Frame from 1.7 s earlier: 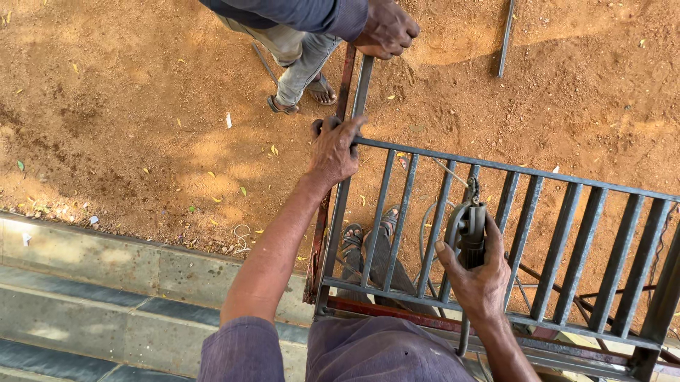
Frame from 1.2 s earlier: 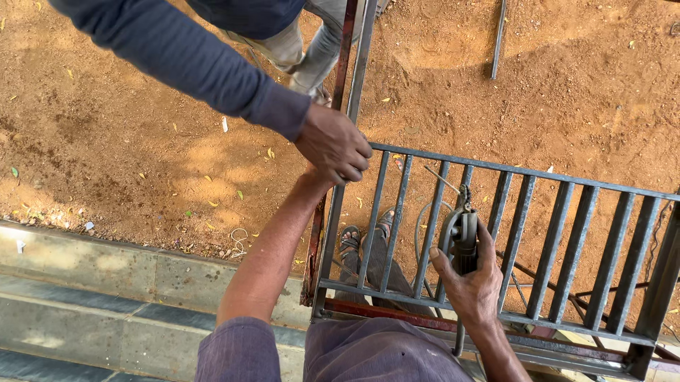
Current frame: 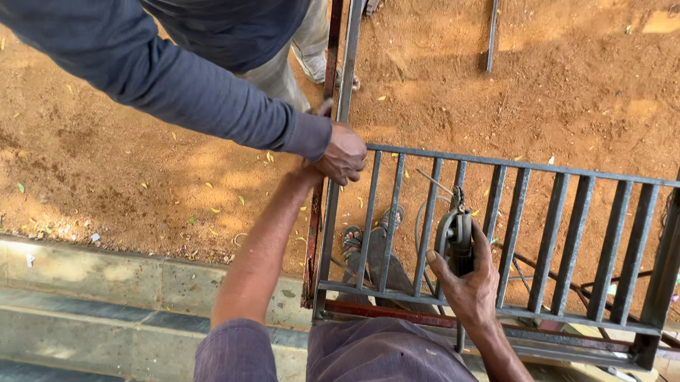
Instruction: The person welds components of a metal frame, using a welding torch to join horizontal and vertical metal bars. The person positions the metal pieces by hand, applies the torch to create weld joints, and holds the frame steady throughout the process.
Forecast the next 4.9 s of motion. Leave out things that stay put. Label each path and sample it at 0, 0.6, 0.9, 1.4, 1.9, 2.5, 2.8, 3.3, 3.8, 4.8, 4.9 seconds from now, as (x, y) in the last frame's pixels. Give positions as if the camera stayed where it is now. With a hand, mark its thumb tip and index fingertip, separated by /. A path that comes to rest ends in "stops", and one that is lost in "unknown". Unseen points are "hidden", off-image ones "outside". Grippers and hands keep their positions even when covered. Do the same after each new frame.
welding torch (electrode holder with rod): (458, 240) (432, 241) (455, 238) (455, 240) (457, 240) (454, 241) (456, 240) (458, 240) (456, 242) (453, 249) (452, 249)
left hand: (331, 115)/(346, 138) (334, 146)/(343, 133) (349, 150)/(345, 139) (349, 153)/(344, 140) (347, 152)/(343, 141) (336, 138)/(334, 113) (347, 151)/(331, 113) (348, 144)/(349, 125) (353, 146)/(356, 109) (378, 188)/(366, 188) (380, 184)/(366, 183)
right hand: (431, 259)/(473, 224) (412, 261)/(448, 225) (431, 256)/(468, 224) (432, 260)/(467, 228) (435, 260)/(468, 229) (433, 259)/(465, 229) (435, 258)/(467, 229) (435, 260)/(471, 229) (434, 262)/(468, 231) (430, 269)/(465, 235) (430, 270)/(464, 237)

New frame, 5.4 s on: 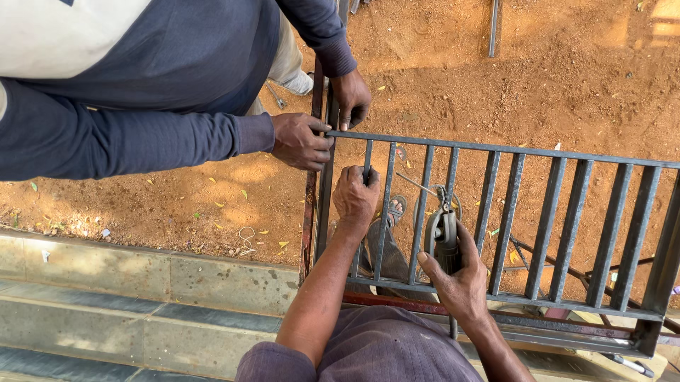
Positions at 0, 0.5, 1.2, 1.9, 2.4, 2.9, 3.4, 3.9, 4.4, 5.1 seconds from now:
welding torch (electrode holder with rod): (445, 237) (446, 237) (444, 238) (445, 239) (458, 257) (460, 255) (501, 272) (434, 205) (429, 208) (426, 206)
right hand: (421, 258)/(457, 224) (422, 259)/(456, 225) (421, 260)/(454, 226) (423, 260)/(456, 226) (437, 276)/(474, 239) (437, 279)/(477, 238) (464, 304)/(513, 250) (406, 234)/(448, 182) (402, 236)/(443, 187) (400, 235)/(440, 186)

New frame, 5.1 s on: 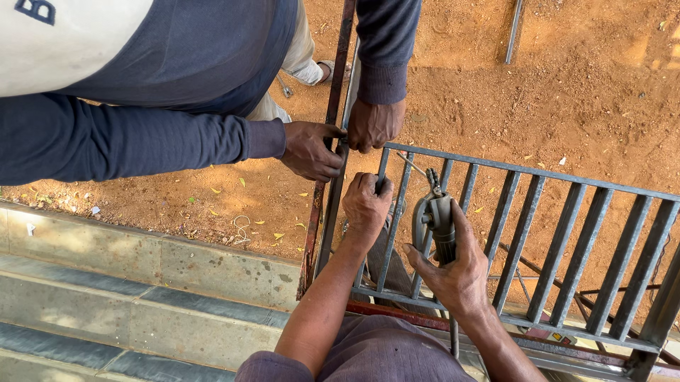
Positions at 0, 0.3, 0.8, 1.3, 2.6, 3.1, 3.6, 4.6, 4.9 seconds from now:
welding torch (electrode holder with rod): (439, 223) (435, 219) (432, 216) (424, 214) (418, 213) (419, 217) (433, 222) (476, 305) (479, 343)
left hand: (388, 181)/(378, 184) (388, 180)/(378, 184) (389, 181)/(377, 183) (389, 180)/(377, 184) (389, 193)/(387, 185) (388, 190)/(371, 176) (386, 180)/(373, 184) (375, 243)/(364, 232) (368, 230)/(365, 221)
right hand: (409, 250)/(455, 203) (405, 247)/(452, 201) (402, 245)/(448, 197) (396, 243)/(440, 195) (394, 241)/(436, 194) (394, 245)/(435, 195) (400, 243)/(449, 198) (439, 315)/(499, 290) (438, 342)/(502, 331)

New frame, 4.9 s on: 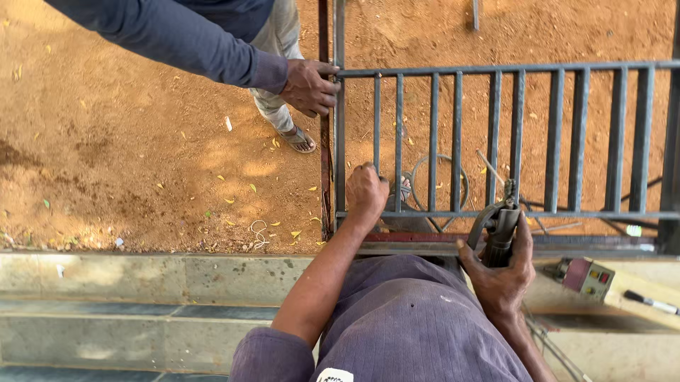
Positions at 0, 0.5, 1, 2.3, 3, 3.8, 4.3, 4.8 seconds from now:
welding torch (electrode holder with rod): (501, 231) (516, 269) (543, 263) (584, 251) (580, 258) (498, 271) (484, 261) (485, 259)
left hand: (378, 179)/(373, 171) (374, 171)/(375, 174) (371, 170)/(372, 172) (360, 159)/(358, 158) (364, 150)/(358, 150) (390, 161)/(375, 162) (378, 170)/(376, 167) (379, 170)/(377, 167)
right hand: (463, 244)/(520, 212) (470, 259)/(537, 236) (481, 258)/(543, 229) (509, 246)/(561, 207) (506, 249)/(562, 223) (472, 251)/(522, 272) (474, 241)/(510, 264) (465, 256)/(498, 281)

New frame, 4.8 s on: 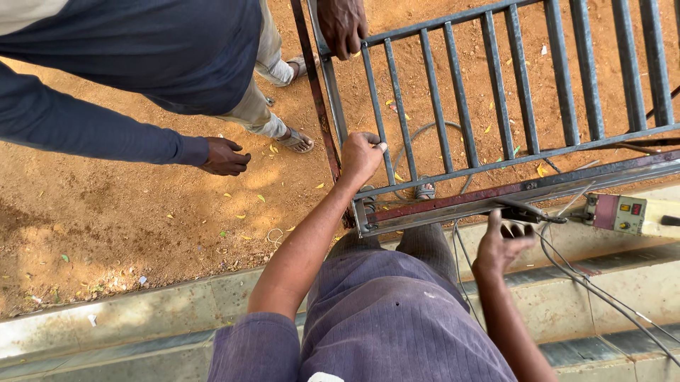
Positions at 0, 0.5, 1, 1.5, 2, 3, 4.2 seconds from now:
left hand: (384, 146)/(381, 144) (384, 144)/(379, 141) (388, 147)/(384, 143) (384, 148)/(375, 128) (356, 166)/(386, 141) (361, 185)/(388, 137) (352, 184)/(388, 138)
right hand: (492, 215)/(533, 234) (382, 203)/(375, 185) (380, 191)/(371, 182) (376, 191)/(373, 185) (376, 191)/(373, 187) (374, 193)/(373, 184) (387, 173)/(402, 145)

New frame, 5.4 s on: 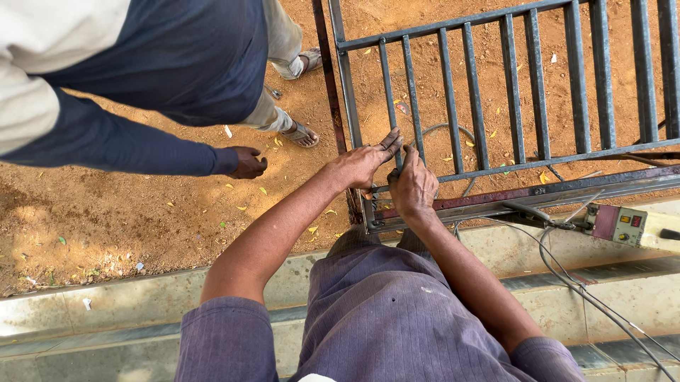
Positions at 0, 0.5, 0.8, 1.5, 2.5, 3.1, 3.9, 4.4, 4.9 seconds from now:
welding torch (electrode holder with rod): (529, 218) (529, 218) (529, 218) (529, 218) (529, 218) (515, 220) (432, 247) (428, 239) (427, 237)
left hand: (361, 178)/(403, 138) (359, 184)/(397, 138) (360, 184)/(397, 139) (362, 188)/(386, 150) (358, 197)/(390, 139) (354, 190)/(388, 141) (353, 181)/(388, 144) (355, 190)/(389, 139) (359, 195)/(388, 145)
right hand: (395, 176)/(411, 146) (391, 174)/(414, 141) (389, 181)/(415, 148) (386, 192)/(383, 175) (466, 212)/(469, 218) (520, 216)/(527, 212) (409, 263)/(448, 220) (405, 256)/(444, 213) (405, 258)/(443, 213)

